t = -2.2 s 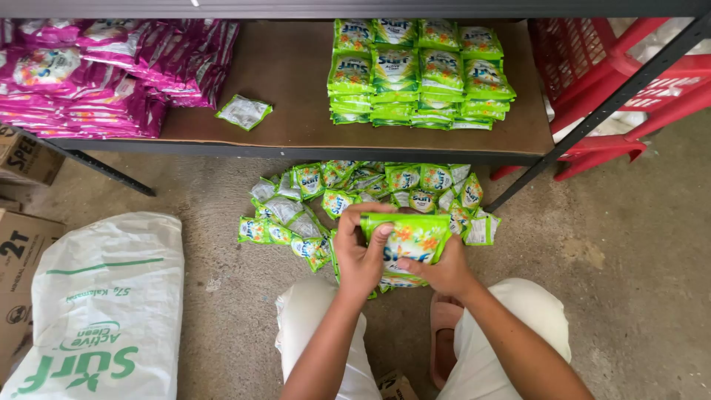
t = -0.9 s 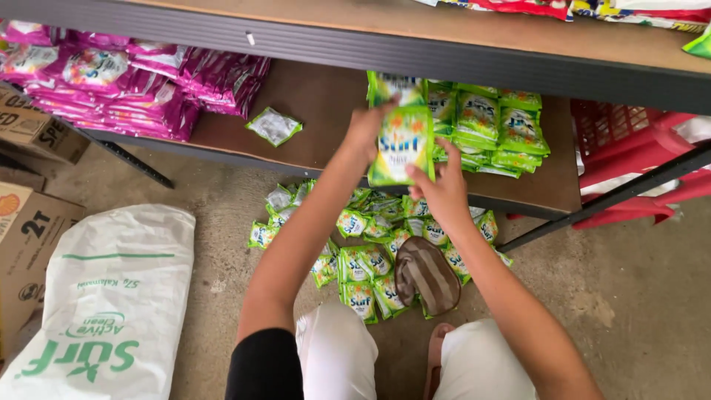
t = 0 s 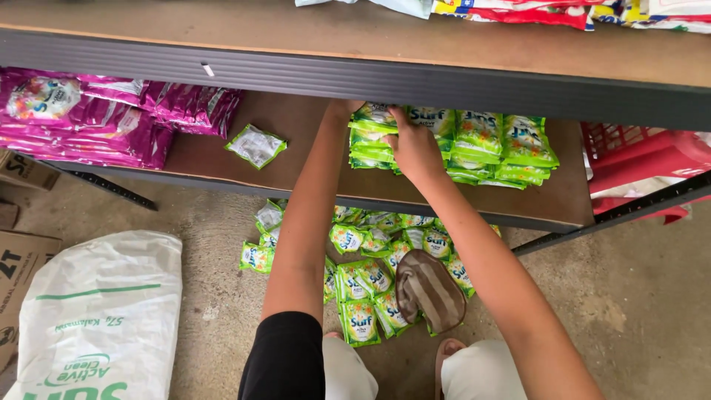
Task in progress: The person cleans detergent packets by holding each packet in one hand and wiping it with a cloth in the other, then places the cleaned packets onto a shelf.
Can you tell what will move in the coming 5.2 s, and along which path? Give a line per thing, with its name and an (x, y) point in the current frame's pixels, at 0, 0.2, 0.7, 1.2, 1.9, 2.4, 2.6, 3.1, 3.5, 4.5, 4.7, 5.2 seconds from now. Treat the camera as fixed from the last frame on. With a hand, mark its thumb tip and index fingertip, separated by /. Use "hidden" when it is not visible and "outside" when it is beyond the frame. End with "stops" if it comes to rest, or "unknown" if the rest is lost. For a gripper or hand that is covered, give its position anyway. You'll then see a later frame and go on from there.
folded strip of green Surf packets: (374, 113) (375, 107) (389, 72) stops
brown striped cloth: (429, 291) (429, 291) (429, 291) (429, 291) (416, 299) (418, 324) (432, 307) (436, 309) outside outside outside outside
long strip of green Surf packets: hidden hidden hidden hidden (476, 269) (476, 269) (476, 269) (468, 247) (487, 245) (461, 252) (476, 260) (513, 295)
left hand: (370, 81)/(371, 71) (374, 87)/(374, 75) (465, 237)/(473, 217) (480, 310)/(495, 299) (366, 230)/(373, 222) (372, 228)/(379, 220) (379, 232)/(388, 224) (387, 225)/(397, 218) (408, 226)/(416, 219) (423, 216)/(410, 187) (412, 221)/(406, 199) (452, 254)/(453, 244)
right hand: (380, 135)/(388, 103) (382, 134)/(391, 101) (451, 157)/(464, 144) (461, 210)/(458, 207) (402, 328)/(410, 319) (466, 288)/(472, 287) (488, 272)/(497, 287) (478, 237)/(481, 247) (512, 228)/(515, 252) (525, 247)/(516, 244) (560, 250)/(547, 238) (581, 249)/(557, 231)

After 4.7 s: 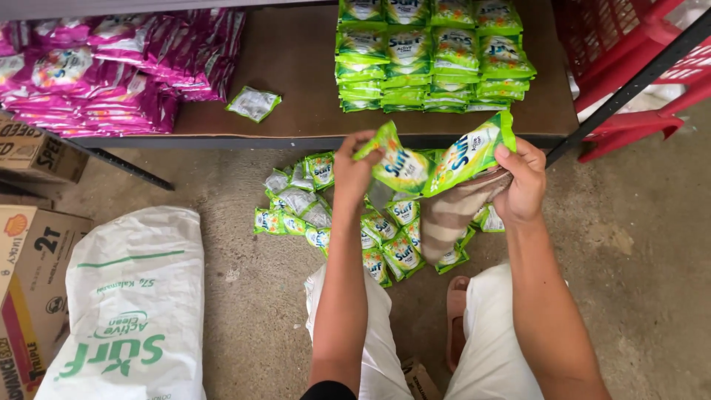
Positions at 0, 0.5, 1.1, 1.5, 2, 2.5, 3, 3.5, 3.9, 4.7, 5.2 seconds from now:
brown striped cloth: (455, 211) (500, 220) (580, 217) (583, 220) (556, 215) (462, 222) (341, 173) (354, 165) (348, 152) (343, 186) (333, 178)
long strip of green Surf packets: (431, 169) (464, 192) (525, 184) (527, 195) (448, 163) (351, 162) (372, 148) (394, 165) (370, 173) (345, 149) (362, 143)
left hand: (380, 151)/(374, 133) (418, 176)/(423, 171) (452, 263)/(450, 236) (427, 257)/(426, 240) (338, 133)/(334, 128) (329, 132)/(339, 123) (352, 141)/(371, 118) (413, 185)/(404, 140) (387, 163)/(396, 144) (351, 149)/(362, 113) (331, 145)/(368, 118)
right hand: (499, 148)/(489, 140) (519, 145)/(500, 135) (645, 138)/(607, 116) (686, 151)/(679, 118) (605, 132)/(601, 125) (452, 177)/(455, 177) (368, 198)/(359, 172) (421, 140)/(421, 104) (387, 168)/(406, 131) (361, 181)/(383, 138) (355, 200)/(357, 159)

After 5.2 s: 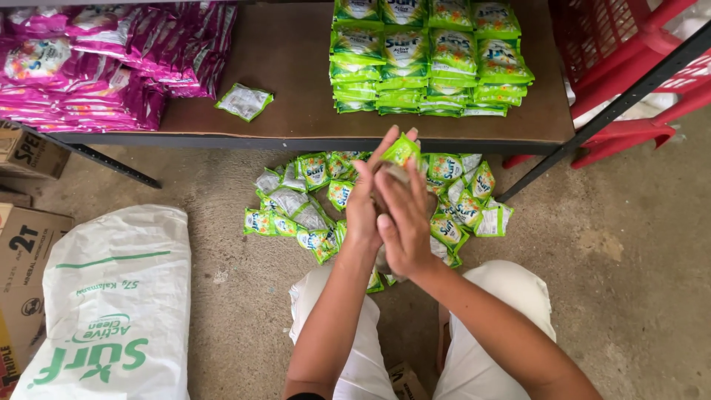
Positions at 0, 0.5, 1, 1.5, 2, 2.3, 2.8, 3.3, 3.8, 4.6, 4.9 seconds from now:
brown striped cloth: (389, 200) (400, 199) (409, 222) (417, 227) (432, 227) (429, 226) (419, 181) (405, 221) (409, 182) (379, 201) (425, 228)
long strip of green Surf packets: (398, 158) (386, 174) (404, 180) (406, 180) (431, 179) (430, 181) (402, 170) (395, 172) (397, 171) (370, 152) (408, 176)
left hand: (364, 158)/(399, 130) (397, 169)/(404, 132) (374, 162)/(409, 142) (414, 170)/(412, 140) (412, 176)/(402, 172) (423, 186)/(411, 141) (396, 162)/(410, 133) (366, 163)/(388, 124) (379, 170)/(387, 125) (337, 153)/(342, 113) (373, 171)/(378, 126)
right hand: (387, 216)/(388, 172) (396, 198)/(413, 151) (406, 169)/(438, 125) (406, 171)/(414, 158) (442, 157)/(454, 144) (442, 164)/(452, 150) (427, 184)/(415, 152) (414, 192)/(401, 141) (418, 188)/(399, 147) (383, 216)/(370, 177) (428, 187)/(415, 136)

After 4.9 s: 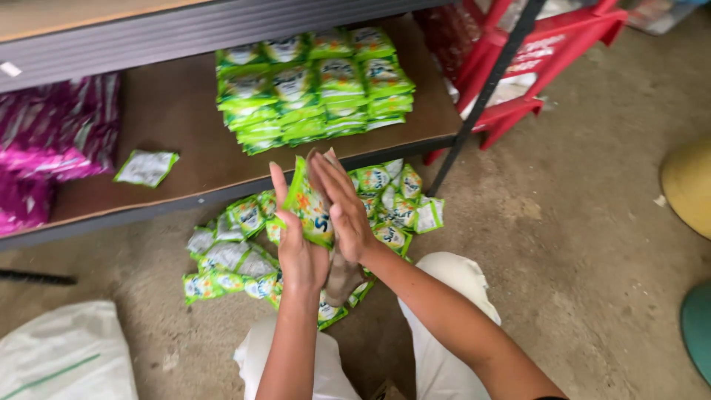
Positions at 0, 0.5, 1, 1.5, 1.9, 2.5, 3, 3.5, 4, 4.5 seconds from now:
brown striped cloth: (339, 250) (358, 239) (367, 234) (314, 219) (327, 222) (320, 243) (323, 239) (295, 233) (322, 229) (322, 239)
long strip of green Surf packets: (310, 206) (324, 209) (321, 197) (292, 181) (284, 188) (284, 190) (277, 190) (269, 187) (277, 189) (284, 189)
left hand: (271, 211)/(271, 167) (287, 209)/(296, 166) (344, 219)/(347, 201) (275, 214)/(310, 184) (270, 209)/(300, 181) (289, 203)/(302, 180) (260, 202)/(283, 180) (250, 208)/(275, 189) (260, 201)/(282, 180) (266, 200)/(287, 180)
right hand: (328, 212)/(307, 167) (339, 178)/(341, 180) (361, 172)/(357, 158) (308, 250)/(299, 199) (319, 226)/(322, 178) (320, 226)/(313, 177) (309, 212)/(319, 165) (304, 245)/(275, 230) (329, 230)/(320, 186) (330, 227)/(322, 183)

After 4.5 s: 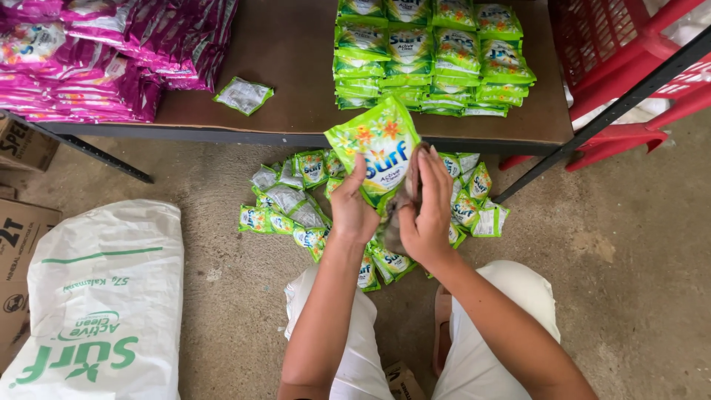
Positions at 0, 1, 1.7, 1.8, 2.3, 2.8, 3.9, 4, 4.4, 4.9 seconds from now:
brown striped cloth: (402, 211) (385, 204) (392, 226) (399, 224) (435, 235) (440, 237) (402, 216) (397, 203) (419, 239) (466, 222)
long strip of green Surf packets: (377, 151) (386, 146) (364, 156) (372, 159) (369, 173) (410, 197) (410, 164) (413, 166) (403, 184) (446, 192)
left hand: (357, 156)/(381, 142) (364, 162)/(392, 155) (340, 157)/(375, 134) (345, 158)/(382, 133) (323, 156)/(372, 130) (403, 180)/(414, 179) (357, 174)/(407, 165) (356, 174)/(407, 171) (374, 187)/(412, 202) (446, 217)/(441, 220)
right hand: (412, 202)/(423, 155) (381, 233)/(378, 176) (386, 223)/(410, 158) (382, 226)/(428, 147) (400, 204)/(398, 192) (421, 186)/(424, 172) (395, 219)/(398, 173) (387, 235)/(387, 183) (427, 216)/(433, 151) (521, 161)/(505, 116)

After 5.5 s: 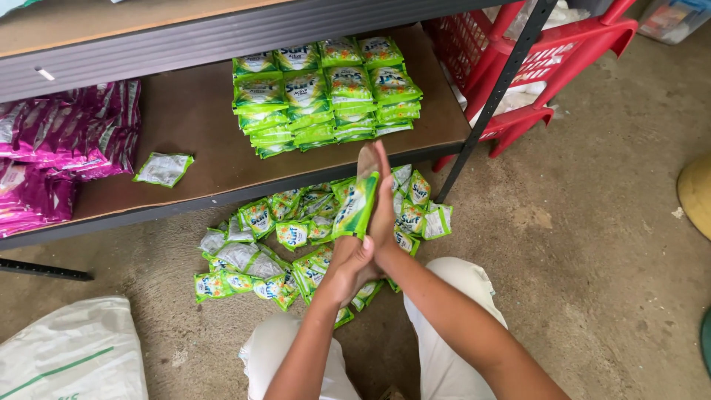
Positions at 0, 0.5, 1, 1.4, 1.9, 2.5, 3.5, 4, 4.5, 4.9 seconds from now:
brown striped cloth: (370, 206) (363, 240) (371, 234) (383, 185) (384, 196) (386, 196) (370, 250) (345, 249) stops
long strip of green Surf packets: (355, 207) (353, 210) (357, 212) (370, 220) (369, 218) (372, 217) (351, 216) (307, 208) (309, 205) (316, 206)
left hand: (367, 240)/(370, 219) (369, 241)/(373, 206) (381, 244)/(375, 206) (393, 253)/(384, 244) (381, 248)/(384, 220) (390, 244)/(384, 232) (370, 221)/(369, 212) (322, 211)/(322, 202) (331, 212)/(330, 199) (332, 213)/(333, 204)
right hand: (393, 175)/(377, 145) (386, 195)/(375, 153) (392, 190)/(382, 157) (425, 160)/(406, 136) (416, 171)/(396, 150) (422, 169)/(406, 152) (392, 167)/(379, 154) (336, 194)/(330, 201) (344, 197)/(342, 192) (345, 196)/(343, 195)

